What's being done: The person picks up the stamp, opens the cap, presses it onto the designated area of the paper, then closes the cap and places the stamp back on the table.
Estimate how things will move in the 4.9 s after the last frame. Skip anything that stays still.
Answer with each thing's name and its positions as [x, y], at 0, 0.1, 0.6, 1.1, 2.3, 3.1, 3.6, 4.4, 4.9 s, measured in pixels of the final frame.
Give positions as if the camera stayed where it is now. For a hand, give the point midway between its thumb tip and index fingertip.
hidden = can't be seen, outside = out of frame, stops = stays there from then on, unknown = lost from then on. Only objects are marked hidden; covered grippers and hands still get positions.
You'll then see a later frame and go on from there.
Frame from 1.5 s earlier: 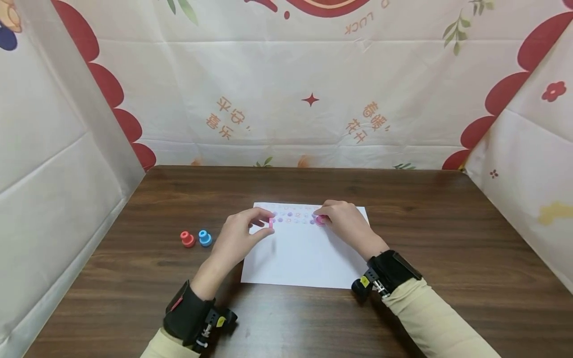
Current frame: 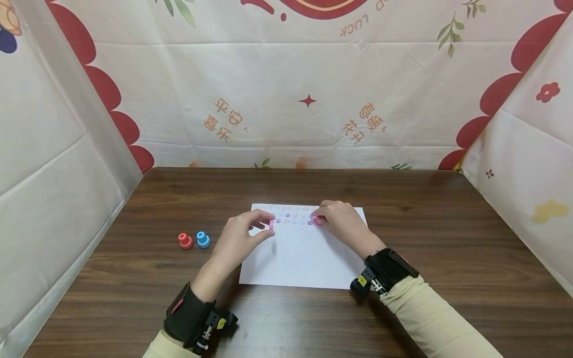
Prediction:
pink stamp: [318, 220] [317, 220] [318, 219] [318, 218] [312, 214] [299, 223] [299, 224] stops
pink stamp cap: [271, 226] [271, 226] [271, 224] [269, 224] [275, 224] [286, 224] [289, 224] [290, 226] [289, 229]
left hand: [283, 226] [283, 226] [282, 225] [281, 225] [287, 225] [298, 226] [300, 226] [302, 226] [304, 229]
right hand: [325, 218] [325, 218] [326, 217] [326, 217] [321, 216] [310, 225] stops

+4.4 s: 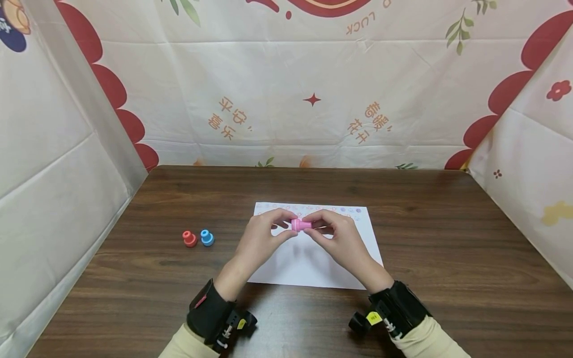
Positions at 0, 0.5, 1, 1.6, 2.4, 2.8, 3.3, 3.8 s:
pink stamp: [303, 226] [303, 228] [300, 227] [261, 202] [200, 199] [172, 214] [173, 237] [174, 244]
pink stamp cap: [294, 226] [293, 229] [290, 228] [257, 207] [202, 204] [177, 217] [176, 242] [177, 248]
left hand: [307, 226] [309, 229] [306, 228] [270, 205] [211, 202] [186, 215] [185, 239] [187, 247]
right hand: [313, 227] [313, 229] [314, 228] [331, 224] [357, 222] [365, 224] [369, 225] [371, 223]

